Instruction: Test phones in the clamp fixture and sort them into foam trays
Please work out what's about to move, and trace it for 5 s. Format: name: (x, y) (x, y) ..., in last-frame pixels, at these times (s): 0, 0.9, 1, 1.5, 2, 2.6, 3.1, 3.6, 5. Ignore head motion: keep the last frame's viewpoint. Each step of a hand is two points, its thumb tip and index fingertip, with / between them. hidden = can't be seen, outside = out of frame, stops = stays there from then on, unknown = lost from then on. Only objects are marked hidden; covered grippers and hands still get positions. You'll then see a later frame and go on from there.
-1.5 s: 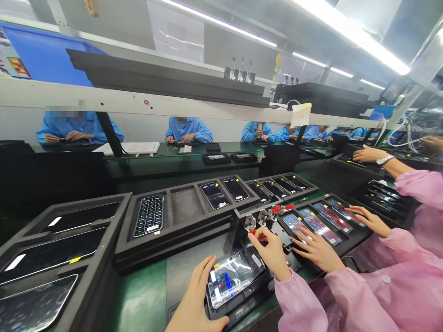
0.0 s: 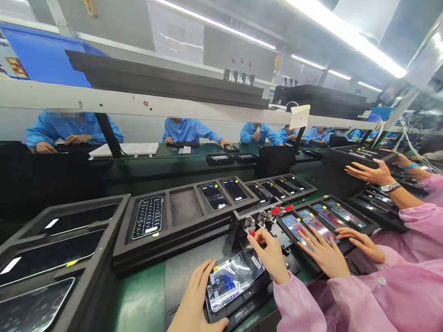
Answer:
smartphone with yellow sticker: (235, 278) (245, 272) (246, 273) (244, 271) (245, 271) (245, 271) (245, 271) (246, 271) (257, 264)
black sliding phone holder: (238, 293) (250, 286) (249, 286) (248, 287) (248, 286) (249, 286) (249, 286) (249, 286) (262, 273)
red-handled toggle clamp: (253, 234) (254, 206) stops
red-handled toggle clamp: (276, 211) (275, 218) (266, 230) (265, 227) (263, 228) (263, 228) (263, 228) (262, 227) (276, 212)
red-handled toggle clamp: (289, 208) (289, 208) (289, 208) (289, 208) (289, 208) (289, 208) (289, 208) (289, 208) (274, 223)
left hand: (216, 315)/(216, 263) (234, 305)/(233, 262) (232, 306)/(232, 265) (230, 304)/(230, 261) unknown
right hand: (310, 252)/(301, 247) (274, 239)/(270, 225) (269, 252)/(268, 233) (293, 252)/(286, 240) (314, 270)/(308, 258) (311, 267)/(302, 257) (314, 268)/(302, 259) (313, 261)/(300, 253) (313, 262)/(300, 255)

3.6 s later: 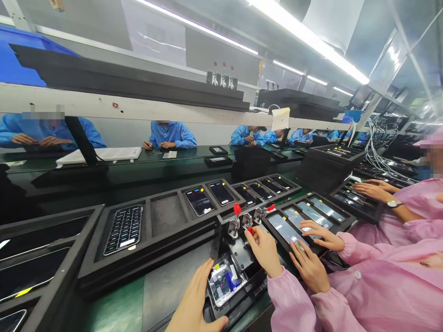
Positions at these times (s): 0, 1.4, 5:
smartphone with yellow sticker: (231, 278) (243, 269) (171, 324)
black sliding phone holder: (235, 293) (248, 278) outside
red-handled toggle clamp: (250, 230) (258, 212) (258, 212)
red-handled toggle clamp: (271, 207) (261, 224) (272, 213)
left hand: (216, 315)/(212, 264) (238, 304)/(230, 261) unknown
right hand: (298, 259)/(286, 252) (298, 260)/(286, 254) (205, 294)/(186, 275)

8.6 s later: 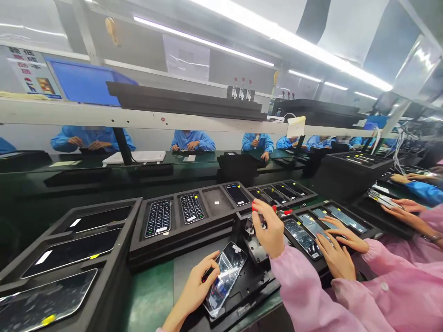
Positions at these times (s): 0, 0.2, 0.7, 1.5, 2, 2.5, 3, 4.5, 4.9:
smartphone with yellow sticker: (225, 279) (223, 280) (226, 287) (233, 279) stops
red-handled toggle clamp: (254, 207) (254, 207) (254, 207) (254, 207) (254, 208) (254, 236) stops
left hand: (218, 268)/(218, 278) (218, 268)/(219, 276) (220, 265)/(222, 274) (227, 264)/(230, 268) (219, 278)/(221, 286) (217, 265)/(220, 272) (213, 267)/(214, 251) (216, 305)/(214, 265) (217, 318)/(215, 266)
right hand: (256, 218)/(252, 209) (244, 266)/(232, 251) (233, 293)/(223, 247) (243, 270)/(231, 243) (255, 217)/(251, 201) (257, 250)/(254, 237) (285, 265)/(278, 261) (253, 231)/(257, 237) (250, 234)/(259, 242)

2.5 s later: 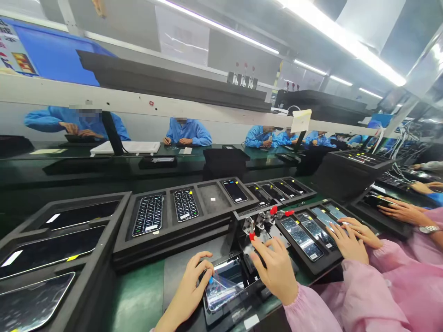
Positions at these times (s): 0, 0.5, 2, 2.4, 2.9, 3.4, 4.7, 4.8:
smartphone with yellow sticker: (228, 282) (230, 279) (228, 281) (228, 280) (230, 280) (229, 281) (241, 275) (241, 274)
black sliding phone holder: (233, 296) (234, 294) (231, 297) (232, 296) (233, 296) (232, 296) (245, 290) (244, 289)
red-handled toggle clamp: (252, 237) (251, 237) (253, 236) (251, 236) (251, 237) (252, 238) (252, 206) (252, 206)
red-handled toggle clamp: (273, 210) (273, 210) (273, 210) (273, 210) (273, 210) (273, 210) (277, 221) (270, 231)
left hand: (211, 268)/(215, 276) (207, 270)/(208, 252) (209, 311)/(208, 268) (210, 325)/(209, 269) (210, 324)/(209, 267) (209, 324)/(209, 267) (229, 307)/(226, 261) (229, 307)/(228, 264)
right hand: (255, 254)/(252, 241) (285, 270)/(278, 265) (251, 233)/(256, 239) (248, 236)/(258, 245) (249, 236)/(259, 247) (253, 234)/(264, 247) (277, 228)/(274, 229) (270, 240)/(269, 237)

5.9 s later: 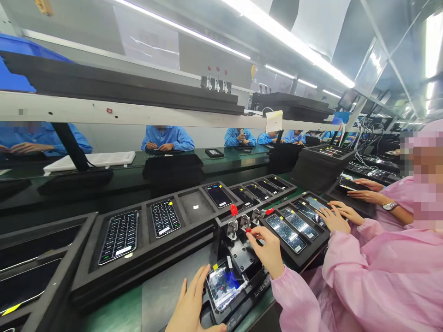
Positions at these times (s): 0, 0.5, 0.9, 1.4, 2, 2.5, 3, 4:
smartphone with yellow sticker: (228, 283) (228, 283) (228, 281) (229, 282) (230, 282) (242, 273) stops
black sliding phone holder: (232, 299) (232, 299) (232, 297) (233, 298) (234, 298) (247, 284) stops
red-handled toggle clamp: (248, 231) (248, 231) (248, 231) (248, 232) (257, 215) stops
red-handled toggle clamp: (270, 212) (270, 212) (270, 212) (270, 212) (270, 212) (266, 219) (260, 226) (259, 224)
left hand: (213, 322)/(209, 269) (214, 323)/(207, 268) (216, 324)/(207, 267) (216, 323)/(207, 268) (217, 324)/(210, 267) (238, 307)/(227, 264) (237, 306)/(228, 263) (229, 299)/(224, 257)
right hand: (250, 234)/(250, 236) (248, 235)/(250, 237) (248, 235)/(251, 235) (247, 234)/(251, 235) (261, 229)/(265, 227) (267, 235)/(264, 222) (267, 239)/(266, 229) (260, 226)/(262, 221)

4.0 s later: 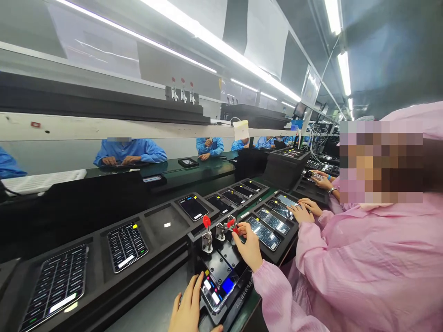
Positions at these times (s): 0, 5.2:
smartphone with yellow sticker: (221, 285) (163, 226)
smartphone with blue screen button: (193, 207) (184, 210)
right hand: (235, 232)/(238, 227) (184, 210)/(189, 206)

